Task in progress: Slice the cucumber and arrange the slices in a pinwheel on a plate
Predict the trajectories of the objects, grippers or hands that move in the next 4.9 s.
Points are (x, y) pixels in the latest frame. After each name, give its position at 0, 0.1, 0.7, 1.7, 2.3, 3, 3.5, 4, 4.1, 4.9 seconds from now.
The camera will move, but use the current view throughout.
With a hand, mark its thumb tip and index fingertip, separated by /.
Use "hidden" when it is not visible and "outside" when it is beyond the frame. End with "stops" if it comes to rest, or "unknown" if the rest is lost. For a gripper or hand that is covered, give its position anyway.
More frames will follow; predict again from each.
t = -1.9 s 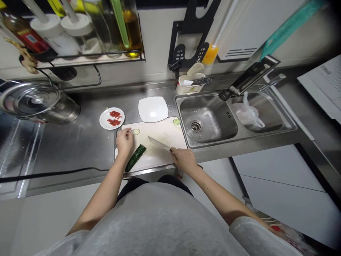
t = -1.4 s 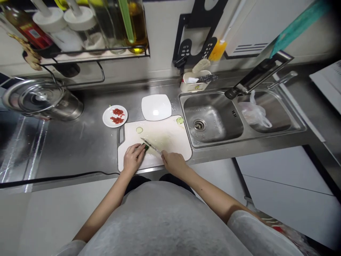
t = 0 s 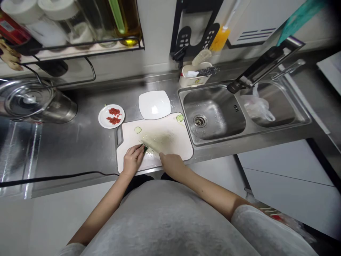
kitchen knife with black handle: (155, 150) (154, 149) (153, 148) (157, 145) (165, 149) (168, 147) (166, 145) (156, 150) (155, 150) (153, 150)
dark green cucumber: (140, 154) (139, 153) (140, 152) (140, 152) (141, 146) (139, 156) (139, 156) (140, 153) stops
thin cucumber slice: hidden hidden hidden hidden (151, 142) (142, 130) stops
left hand: (143, 151)/(145, 146) (142, 151)/(145, 146) (143, 151)/(145, 146) (141, 150)/(141, 143) (150, 143)/(151, 141) (139, 130)/(140, 126) (138, 140)/(139, 136) (143, 152)/(145, 146) stops
right hand: (165, 160)/(162, 159) (165, 159)/(161, 159) (164, 158)/(161, 156) (167, 154)/(166, 152) (173, 153)/(170, 146) (178, 154)/(176, 147) (173, 153)/(173, 152) (164, 159)/(164, 158) (164, 159)/(164, 158) (163, 161)/(160, 159)

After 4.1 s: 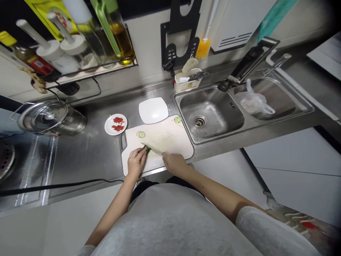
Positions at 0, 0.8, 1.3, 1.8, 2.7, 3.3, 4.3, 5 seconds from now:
kitchen knife with black handle: (156, 151) (154, 151) (153, 150) (154, 150) (155, 150) (161, 151) (172, 152) (174, 151)
left hand: (145, 153)/(147, 148) (144, 153)/(146, 150) (144, 153)/(146, 150) (145, 152)/(146, 149) (144, 153)/(146, 148) (140, 149)/(140, 145) unknown
right hand: (164, 158)/(165, 158) (165, 161)/(161, 159) (164, 159)/(160, 158) (163, 157)/(161, 157) (164, 157)/(161, 158) (171, 157)/(168, 149) (183, 161)/(180, 151) (184, 160)/(182, 151)

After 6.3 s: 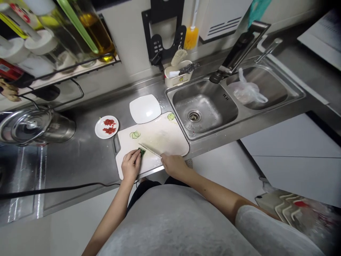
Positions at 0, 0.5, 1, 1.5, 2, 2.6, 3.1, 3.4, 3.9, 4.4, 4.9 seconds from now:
kitchen knife with black handle: (155, 152) (152, 153) (151, 155) (149, 153) (149, 152) (149, 152) (150, 151) (154, 148) (163, 148) (167, 146) (170, 142)
thin cucumber slice: hidden hidden hidden hidden hidden hidden hidden hidden (153, 146) (145, 139) (139, 134)
left hand: (140, 155)/(141, 150) (139, 155)/(141, 150) (140, 155)/(141, 151) (139, 155)/(141, 151) (140, 155)/(141, 151) (139, 154)/(141, 151) (140, 155)/(141, 150) (140, 153)/(137, 146) (150, 150)/(151, 148) (155, 147)/(156, 146) (137, 133)/(138, 131)
right hand: (163, 160)/(163, 160) (161, 162)/(161, 162) (158, 166)/(159, 162) (159, 163)/(157, 161) (157, 161)/(156, 160) (157, 159)/(156, 161) (159, 158)/(157, 158) (167, 154)/(164, 154) (174, 150)/(172, 149) (178, 148)/(175, 147) (181, 146)/(181, 146)

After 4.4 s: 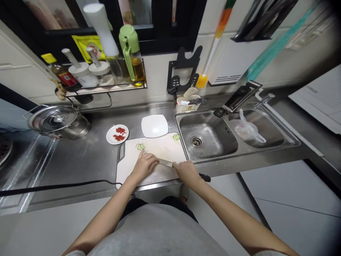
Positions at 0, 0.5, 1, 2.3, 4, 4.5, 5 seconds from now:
kitchen knife with black handle: (168, 164) (172, 160) (170, 160) (152, 168) stops
thin cucumber slice: (149, 153) (144, 146) stops
left hand: (157, 161)/(158, 161) (143, 145)/(144, 144) (139, 144)/(140, 143) (141, 168)/(143, 164) (140, 166)/(142, 164) (140, 166)/(142, 163) (141, 167)/(142, 160)
right hand: (179, 167)/(176, 166) (182, 166)/(181, 166) (178, 167)/(178, 167) (160, 179)/(158, 178) (157, 177)/(154, 177) (156, 178)/(153, 176) (159, 174)/(158, 173)

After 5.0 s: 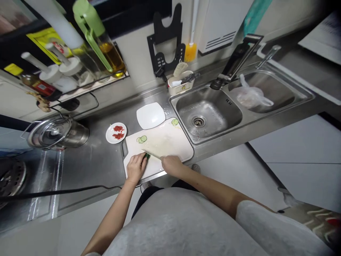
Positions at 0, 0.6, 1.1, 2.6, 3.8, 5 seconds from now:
kitchen knife with black handle: (156, 156) (167, 152) (175, 144) (155, 157) (154, 156) (153, 154)
thin cucumber slice: hidden (156, 149) (147, 138) stops
left hand: (145, 159)/(145, 153) (156, 156)/(156, 151) (146, 138)/(145, 138) (145, 158)/(146, 154) stops
right hand: (164, 162)/(163, 161) (175, 157)/(173, 150) (183, 153)/(184, 150) (162, 164)/(162, 164) (164, 165)/(161, 164) (162, 161)/(159, 163)

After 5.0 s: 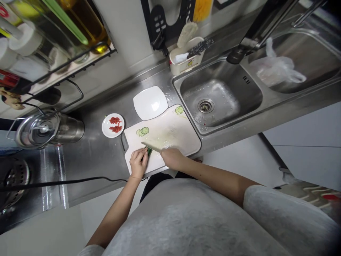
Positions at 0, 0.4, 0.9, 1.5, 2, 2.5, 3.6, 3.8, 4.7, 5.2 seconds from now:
kitchen knife with black handle: (156, 149) (158, 148) (169, 149) (177, 148) (179, 148) (168, 148) (159, 156) (158, 156) (155, 153) (156, 152)
thin cucumber slice: hidden hidden (158, 143) (150, 132) (149, 130) stops
left hand: (146, 153)/(148, 150) (145, 153)/(144, 149) (155, 143)/(155, 140) (147, 133)/(148, 131) (144, 132)/(144, 130) (149, 154)/(147, 149) stops
right hand: (166, 157)/(163, 158) (170, 155)/(169, 152) (179, 154)/(174, 145) (189, 157)/(186, 148) (188, 157)/(188, 151) (177, 156)/(177, 154) (169, 165)/(168, 164) (170, 165)/(168, 164) (167, 164)/(164, 162) (168, 164)/(165, 162)

